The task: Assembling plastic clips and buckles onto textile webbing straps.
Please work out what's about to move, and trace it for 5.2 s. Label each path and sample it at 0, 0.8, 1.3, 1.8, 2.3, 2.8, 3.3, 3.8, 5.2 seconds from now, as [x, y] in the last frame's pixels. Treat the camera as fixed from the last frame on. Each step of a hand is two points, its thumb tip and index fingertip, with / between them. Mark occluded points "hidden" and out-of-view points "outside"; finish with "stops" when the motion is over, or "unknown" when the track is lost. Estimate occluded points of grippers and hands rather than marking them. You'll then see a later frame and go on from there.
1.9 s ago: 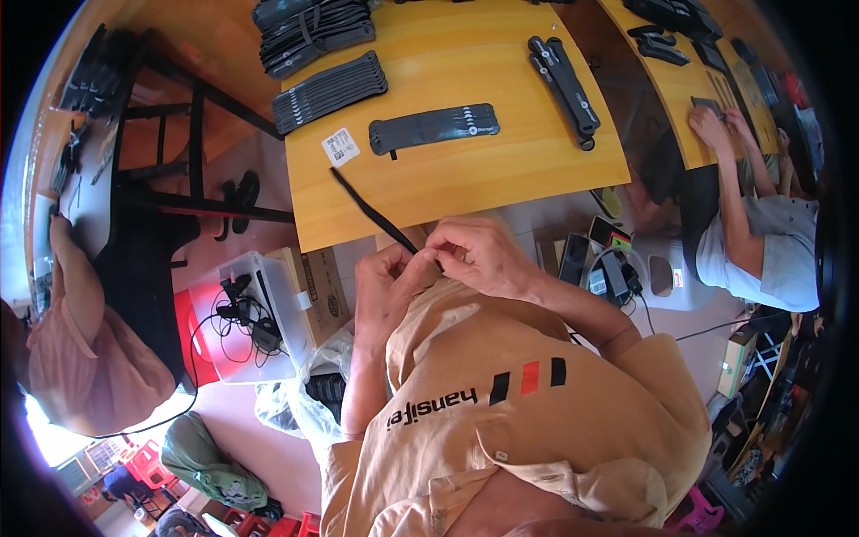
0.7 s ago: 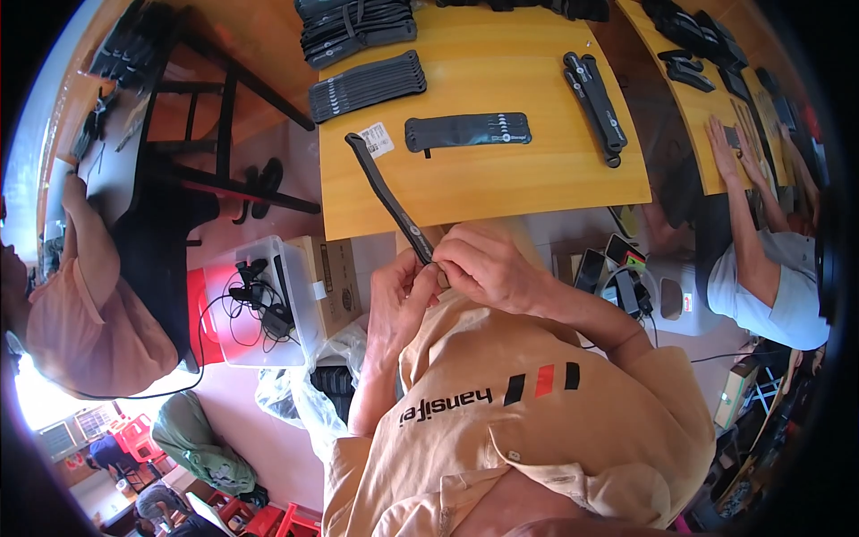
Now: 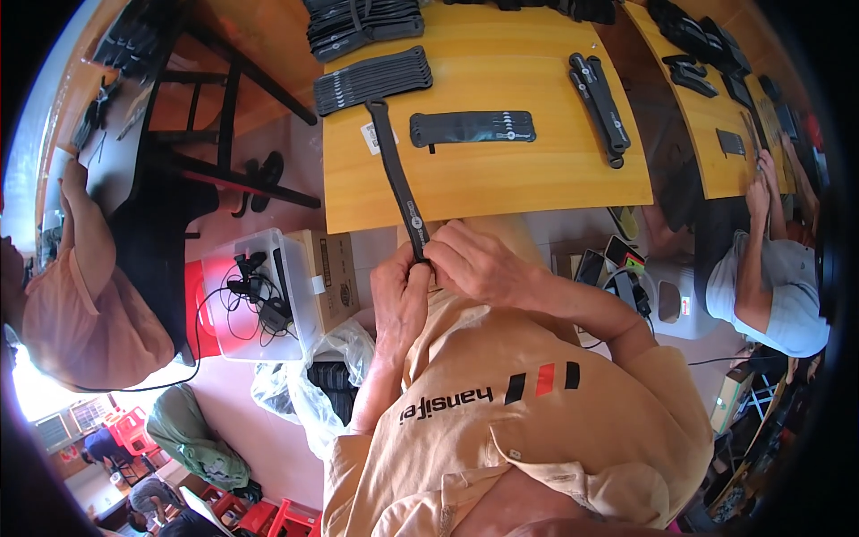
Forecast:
bunch of black hook-and-loop straps: [399, 183] [397, 209] [420, 245] [274, 226] [366, 186] [361, 180] stops
black strap with white logo: hidden hidden [465, 220] [594, 197] [541, 218] [518, 242] [484, 188] [472, 152] [473, 149]
left hand: [420, 263]/[427, 260] [402, 260]/[415, 285] [344, 287]/[335, 319] [261, 288]/[273, 313] [392, 228]/[414, 235] [500, 225]/[496, 195] [427, 196]/[429, 199] [419, 153]/[418, 152] [418, 148]/[412, 151]
right hand: [442, 257]/[432, 254] [417, 275]/[422, 266] [519, 194]/[509, 196] [615, 177]/[621, 192] [589, 211]/[581, 206] [544, 232]/[530, 222] [545, 182]/[539, 178] [536, 152]/[531, 147] [531, 148]/[533, 143]

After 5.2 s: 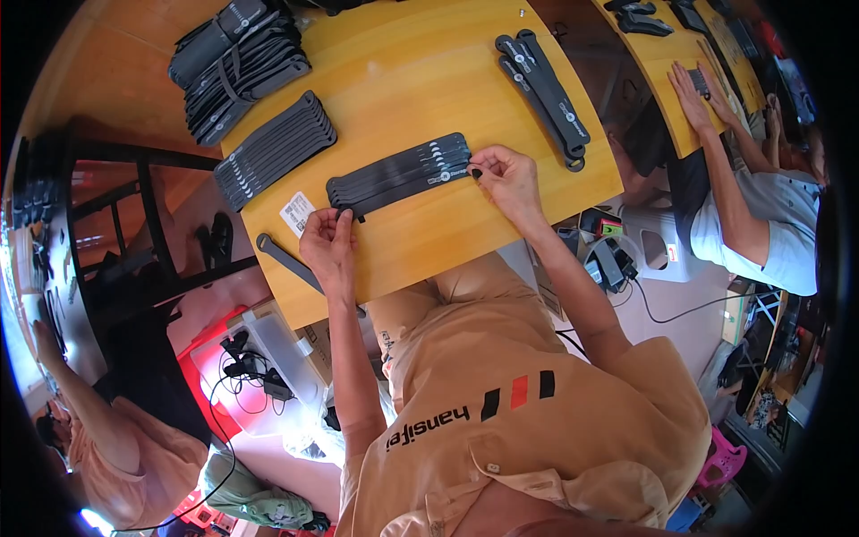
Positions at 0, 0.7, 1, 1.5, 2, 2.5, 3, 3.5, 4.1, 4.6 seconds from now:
bunch of black hook-and-loop straps: [299, 270] [299, 270] [299, 270] [299, 270] [299, 270] [299, 270] [299, 270] [299, 270] [308, 272] [326, 296]
left hand: [346, 210]/[341, 215] [346, 209]/[340, 214] [346, 208]/[342, 213] [345, 207]/[340, 214] [340, 205]/[325, 206] [419, 206]/[387, 163] [405, 202]/[355, 164] [329, 216]/[292, 194] [336, 321]/[351, 309] [364, 307]/[374, 290]
right hand: [472, 168]/[473, 161] [471, 168]/[472, 163] [473, 164]/[473, 161] [473, 164]/[471, 160] [471, 162]/[471, 159] [450, 187]/[444, 158] [438, 185]/[436, 145] [425, 201]/[419, 155] [363, 304]/[337, 296] [416, 312]/[405, 304]

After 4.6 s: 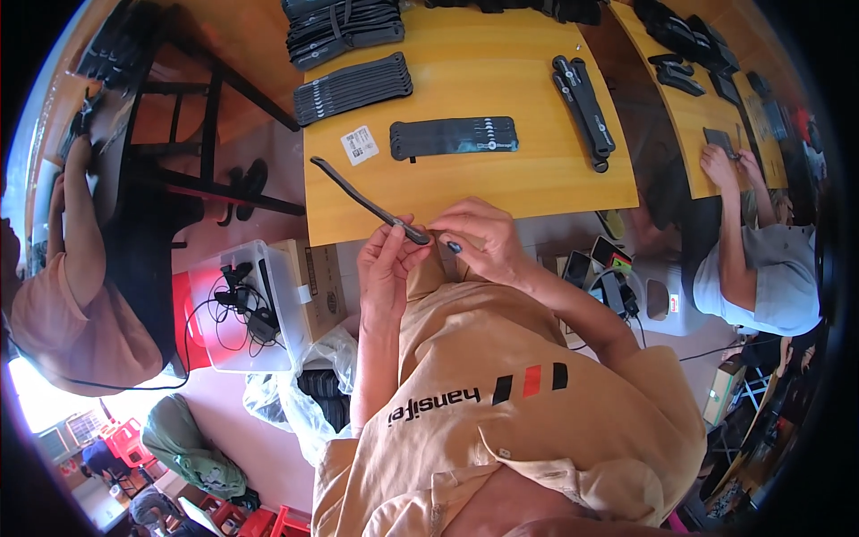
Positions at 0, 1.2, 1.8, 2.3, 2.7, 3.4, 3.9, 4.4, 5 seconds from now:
bunch of black hook-and-loop straps: [366, 204] [364, 202] [376, 226] [363, 227] [357, 225] [364, 208] [366, 208] [384, 214] [417, 236]
left hand: [396, 227]/[409, 218] [410, 234]/[418, 237] [412, 259]/[417, 286] [409, 261]/[411, 279] [410, 272]/[404, 276] [401, 265]/[404, 268] [404, 260]/[407, 270] [392, 269]/[400, 285] [397, 272]/[404, 300]
right hand: [444, 241]/[437, 227] [439, 252]/[438, 248] [424, 266]/[426, 266] [423, 256]/[422, 253] [420, 262]/[417, 257] [421, 265]/[422, 260] [418, 260]/[417, 253] [414, 276]/[419, 265] [414, 275]/[412, 286]

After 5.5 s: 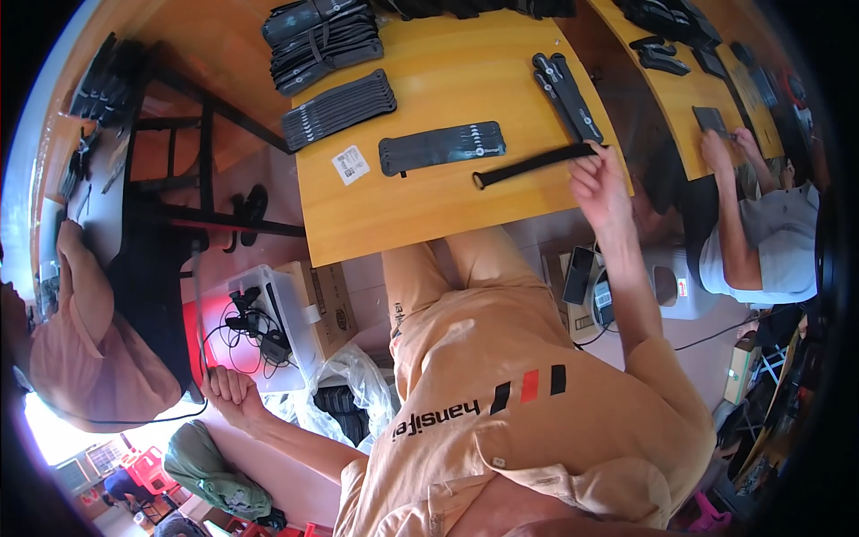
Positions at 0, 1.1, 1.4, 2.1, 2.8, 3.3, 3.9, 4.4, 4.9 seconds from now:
bunch of black hook-and-loop straps: [200, 329] [341, 207] stops
black strap with white logo: [534, 162] [507, 256] [473, 233] [450, 170] stops
left hand: [206, 367]/[220, 390] [412, 247]/[416, 240] [448, 259]/[449, 257] [393, 183]/[390, 185] [390, 177]/[385, 181] stops
right hand: [587, 143]/[593, 167] [517, 254]/[506, 247] [521, 212]/[511, 203] [506, 161]/[507, 158] stops

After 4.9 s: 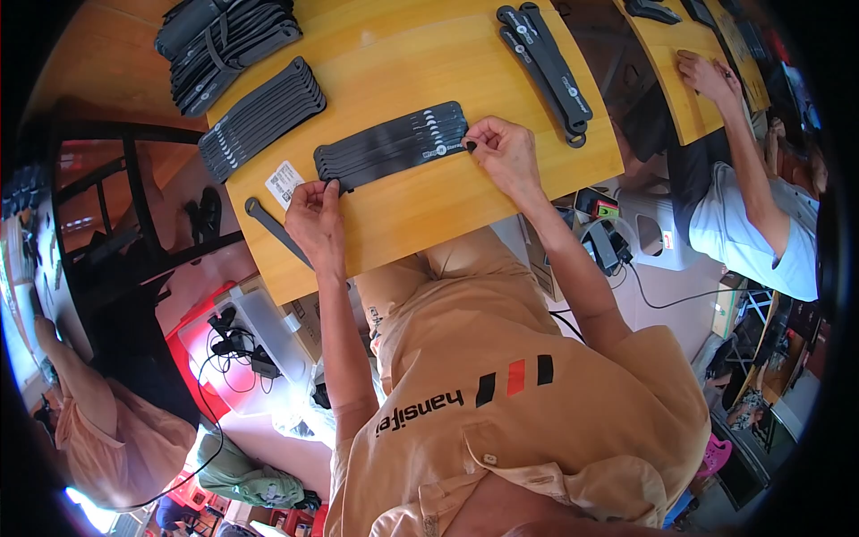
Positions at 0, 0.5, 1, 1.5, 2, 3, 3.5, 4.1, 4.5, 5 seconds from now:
bunch of black hook-and-loop straps: [285, 239] [285, 239] [285, 239] [285, 239] [285, 239] [305, 287] [304, 274] [301, 277] [316, 289] [316, 279]
left hand: [333, 181]/[329, 189] [333, 180]/[325, 186] [326, 182]/[310, 176] [396, 180]/[350, 141] [259, 265]/[254, 247] [355, 288]/[363, 268] [372, 277]/[373, 265] [363, 285]/[368, 272] [362, 322]/[340, 314] [368, 334]/[354, 325]
right hand: [471, 141]/[470, 139] [471, 139]/[471, 137] [471, 140]/[469, 130] [424, 182]/[422, 130] [446, 198]/[441, 171] [412, 298]/[395, 294] [413, 299]/[404, 299] [405, 303]/[395, 300] [395, 296]/[389, 297] [380, 316]/[375, 316]

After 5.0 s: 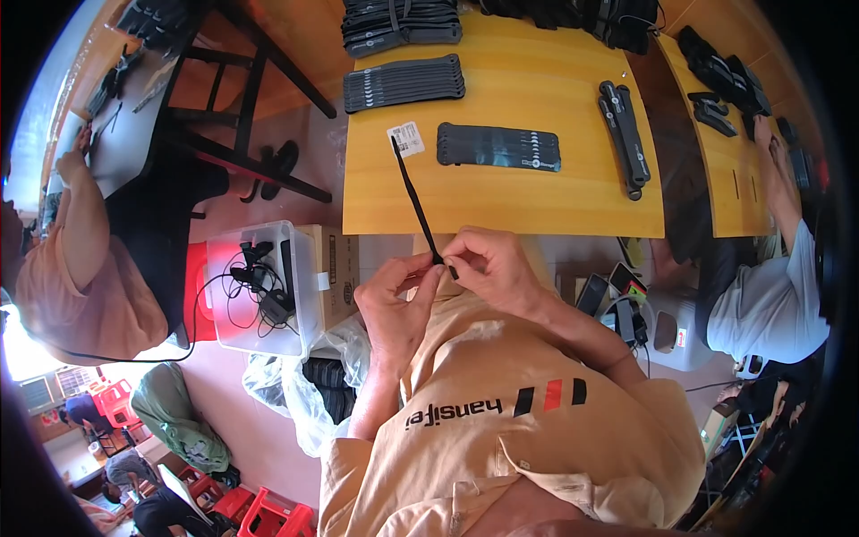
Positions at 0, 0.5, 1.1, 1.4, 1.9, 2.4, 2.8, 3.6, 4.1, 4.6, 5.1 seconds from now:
bunch of black hook-and-loop straps: [416, 203] [451, 177] [470, 171] [485, 180] [443, 193] [460, 245] [449, 256] [471, 256] [468, 269] [213, 292] [310, 206]
black strap with white logo: hidden hidden hidden hidden hidden hidden hidden hidden hidden [593, 223] [572, 241]
left hand: [437, 269]/[429, 255] [440, 261]/[438, 249] [448, 260]/[444, 247] [445, 262]/[446, 252] [456, 266]/[443, 271] [454, 266]/[446, 283] [437, 265]/[440, 303] [462, 253]/[457, 286] [452, 254]/[453, 287] [192, 310]/[203, 334] [307, 227]/[330, 230]
right hand: [452, 259]/[448, 258] [457, 256]/[456, 250] [465, 257]/[469, 253] [476, 257]/[471, 256] [469, 266]/[468, 264] [466, 274]/[464, 271] [446, 289]/[463, 284] [478, 246]/[472, 263] [462, 253]/[458, 259] [611, 198]/[600, 209] [594, 220]/[584, 232]

